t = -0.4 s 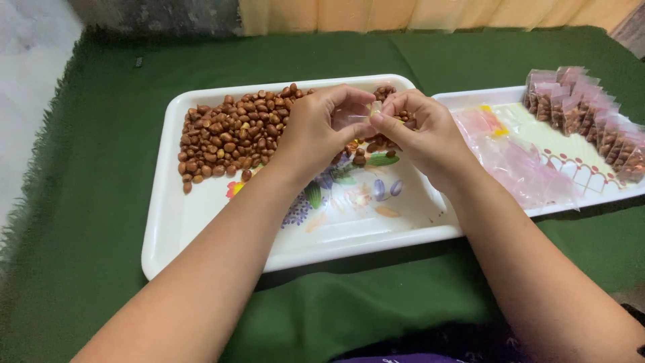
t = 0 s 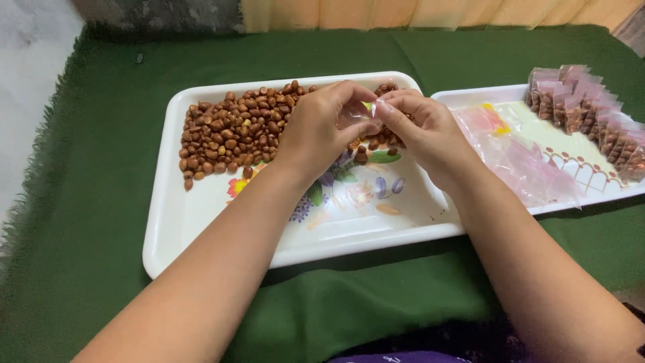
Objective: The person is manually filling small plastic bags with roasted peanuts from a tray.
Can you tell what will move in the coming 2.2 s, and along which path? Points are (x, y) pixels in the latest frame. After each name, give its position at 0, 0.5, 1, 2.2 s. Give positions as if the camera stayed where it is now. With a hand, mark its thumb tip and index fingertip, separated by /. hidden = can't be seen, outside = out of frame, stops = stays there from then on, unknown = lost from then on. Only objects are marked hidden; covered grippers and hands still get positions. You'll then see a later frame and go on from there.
right hand: (372, 107)/(372, 123) (376, 111)/(381, 119) (383, 116)/(376, 124) (391, 95)/(372, 113)

